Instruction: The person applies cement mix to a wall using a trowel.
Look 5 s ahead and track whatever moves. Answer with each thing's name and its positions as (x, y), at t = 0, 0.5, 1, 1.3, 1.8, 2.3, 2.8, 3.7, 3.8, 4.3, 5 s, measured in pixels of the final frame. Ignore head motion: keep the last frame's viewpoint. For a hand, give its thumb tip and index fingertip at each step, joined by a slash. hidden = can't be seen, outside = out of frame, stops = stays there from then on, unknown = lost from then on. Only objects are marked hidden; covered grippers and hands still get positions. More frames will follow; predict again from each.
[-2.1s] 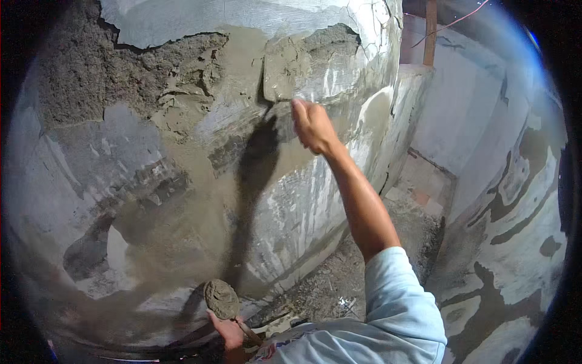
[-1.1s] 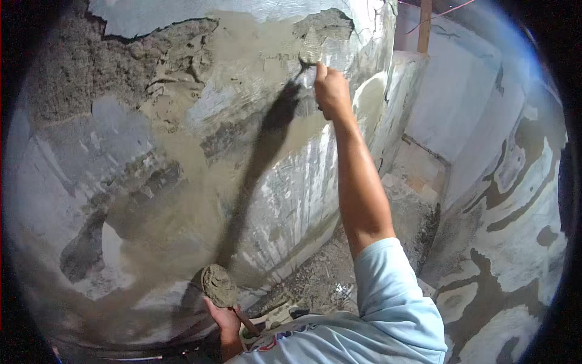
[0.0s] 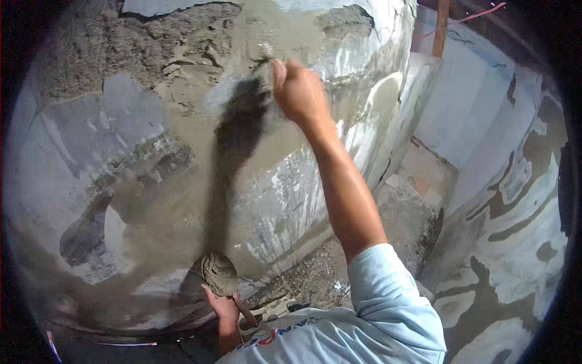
pointed trowel with wooden handle: (266, 56) (211, 103) (254, 244) (253, 241) (258, 262) (255, 261) (290, 159) (315, 67) (331, 59) (343, 31) (276, 195)
oval-bladed trowel with wooden handle: (221, 278) (224, 278) (225, 281) (231, 288) (236, 289) (236, 272) (248, 257) (222, 272) (230, 268) (225, 282) (244, 260)
left hand: (200, 286)/(216, 276) (203, 287)/(218, 277) (207, 287)/(223, 283) (208, 292)/(226, 288) (215, 289)/(232, 289) (214, 270)/(233, 263) (224, 256)/(242, 251) (201, 276)/(218, 269) (208, 273)/(224, 265) (202, 286)/(217, 276) (223, 263)/(239, 260)
right hand: (275, 63)/(283, 77) (239, 115)/(246, 130) (278, 263)/(275, 253) (277, 251)/(268, 242) (281, 266)/(270, 260) (277, 280)/(268, 269) (311, 202)/(301, 182) (324, 96)/(331, 77) (338, 91)/(345, 73) (352, 57)/(356, 44) (297, 214)/(300, 203)

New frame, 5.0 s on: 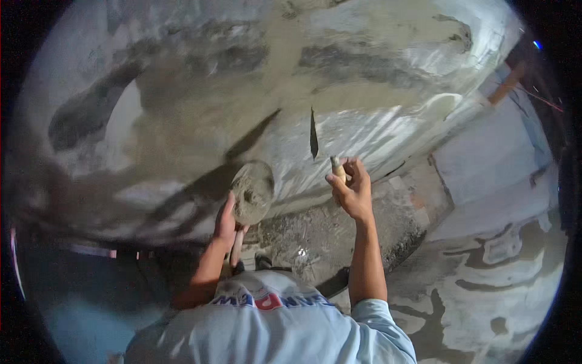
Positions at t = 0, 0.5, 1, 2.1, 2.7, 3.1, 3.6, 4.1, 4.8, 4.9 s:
pointed trowel with wooden handle: (318, 146) (260, 193) (231, 220) (226, 225) (210, 235) (224, 206) (434, 72) (442, 40) (445, 47) (441, 42)
oval-bladed trowel with wooden handle: (251, 197) (228, 221) (217, 216) (213, 228) (196, 226) (200, 221) (196, 228) (193, 227) (210, 216) (210, 215)
left hand: (229, 193)/(245, 196) (214, 208)/(231, 219) (205, 207)/(220, 216) (196, 222)/(217, 221) (182, 229)/(202, 229) (172, 228)/(188, 221) (173, 229)/(188, 224) (171, 229)/(186, 221) (191, 215)/(208, 211) (189, 215)/(205, 209)
right hand: (331, 173)/(337, 164) (282, 203)/(278, 199) (249, 221)/(244, 219) (241, 226)/(237, 225) (225, 240)/(220, 239) (239, 231)/(228, 230) (435, 111)/(424, 100) (437, 57)/(435, 57) (443, 70)/(449, 64) (437, 67)/(444, 58)

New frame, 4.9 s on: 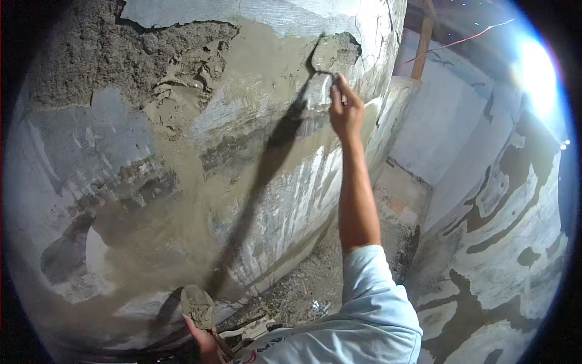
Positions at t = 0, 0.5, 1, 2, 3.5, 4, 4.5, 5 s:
pointed trowel with wooden handle: (326, 62) (336, 55) (327, 66) (240, 284) (344, 66) (315, 88) (339, 63) (343, 81)
oval-bladed trowel with wooden handle: (199, 310) (202, 306) (196, 306) (209, 293) (201, 302) (191, 306) (197, 320) (199, 304)
left hand: (180, 316)/(193, 306) (184, 310)/(196, 301) (176, 314)/(189, 303) (195, 295)/(211, 291) (188, 304)/(200, 300) (180, 311)/(194, 306) (177, 321)/(185, 313) (177, 306)/(190, 301)
right hand: (331, 90)/(335, 76) (343, 79)/(346, 68) (331, 92)/(336, 78) (264, 289)/(254, 286) (345, 88)/(347, 80) (326, 116)/(335, 101) (345, 88)/(350, 75) (341, 105)/(350, 93)

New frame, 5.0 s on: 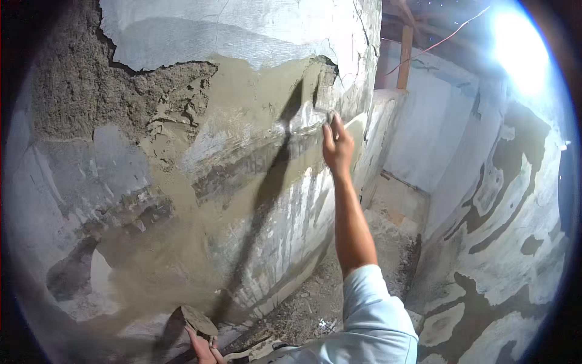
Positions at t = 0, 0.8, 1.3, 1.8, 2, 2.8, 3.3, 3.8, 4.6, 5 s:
pointed trowel with wooden handle: (324, 100) (332, 70) (319, 83) (301, 103) (324, 78) (264, 115) (322, 86) (337, 94) (265, 138) (292, 108)
oval-bladed trowel with wooden handle: (201, 324) (210, 334) (210, 339) (213, 333) (215, 339) (208, 348) (212, 342) stops
left hand: (180, 327)/(193, 322) (198, 336)/(207, 341) (198, 339)/(211, 340) (192, 337)/(205, 330) (192, 339)/(206, 332) (190, 349)/(199, 340) (192, 344)/(203, 334) stops
right hand: (324, 124)/(332, 111) (334, 92)/(339, 81) (327, 106)/(332, 95) (309, 127)/(313, 113) (327, 100)/(332, 90) (284, 141)/(285, 126) (324, 106)/(327, 97) (337, 114)/(338, 107) (279, 164)/(281, 148) (301, 136)/(302, 122)

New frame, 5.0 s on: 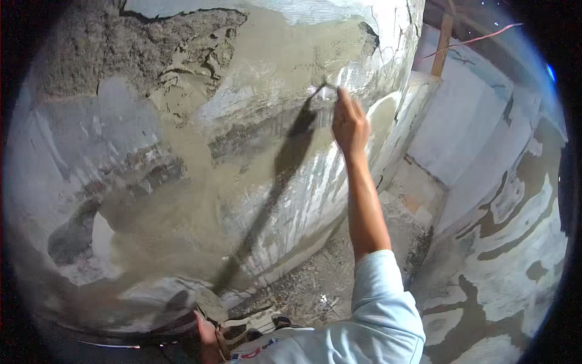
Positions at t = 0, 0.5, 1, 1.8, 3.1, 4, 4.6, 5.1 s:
pointed trowel with wooden handle: (334, 76) (280, 111) (236, 79) (278, 119) (291, 73) (239, 84) (243, 100) (312, 66)
oval-bladed trowel with wooden handle: (213, 309) (206, 306) (212, 305) (207, 300) (211, 299) (208, 298) (209, 293) (223, 286)
left hand: (194, 309)/(211, 302) (185, 308)/(203, 301) (190, 306)/(204, 298) (187, 304)/(204, 295) (191, 306)/(212, 300) (185, 303)/(205, 294) (187, 298)/(207, 290) (204, 292)/(220, 285)
right hand: (341, 107)/(343, 92) (304, 138)/(309, 118) (271, 106)/(272, 88) (309, 138)/(310, 121) (310, 105)/(313, 91) (291, 107)/(291, 89) (282, 128)/(281, 108) (330, 93)/(328, 83)

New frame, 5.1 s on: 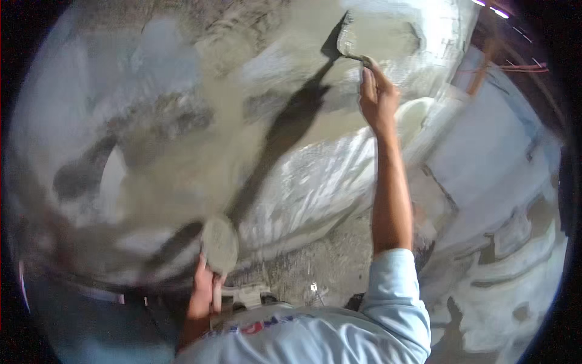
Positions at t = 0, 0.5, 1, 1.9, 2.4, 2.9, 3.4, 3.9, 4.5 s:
pointed trowel with wooden handle: (351, 46) (290, 246) (313, 344) (305, 356) (298, 361) (300, 360) (305, 357) (304, 358) (295, 356)
oval-bladed trowel with wooden handle: (220, 248) (220, 241) (247, 265) (310, 331) (306, 333) stops
left hand: (199, 251)/(217, 248) (199, 238)/(215, 238) (239, 257)/(240, 266) (304, 339)/(302, 335) (300, 341)/(299, 338) stops
right hand: (364, 76)/(364, 66) (290, 257)/(286, 260) (307, 347)/(304, 346) (300, 357)/(299, 358) (290, 361)/(294, 362) (296, 360)/(293, 361) (301, 359)/(300, 359) (298, 361)/(296, 361) (290, 354)/(290, 354)

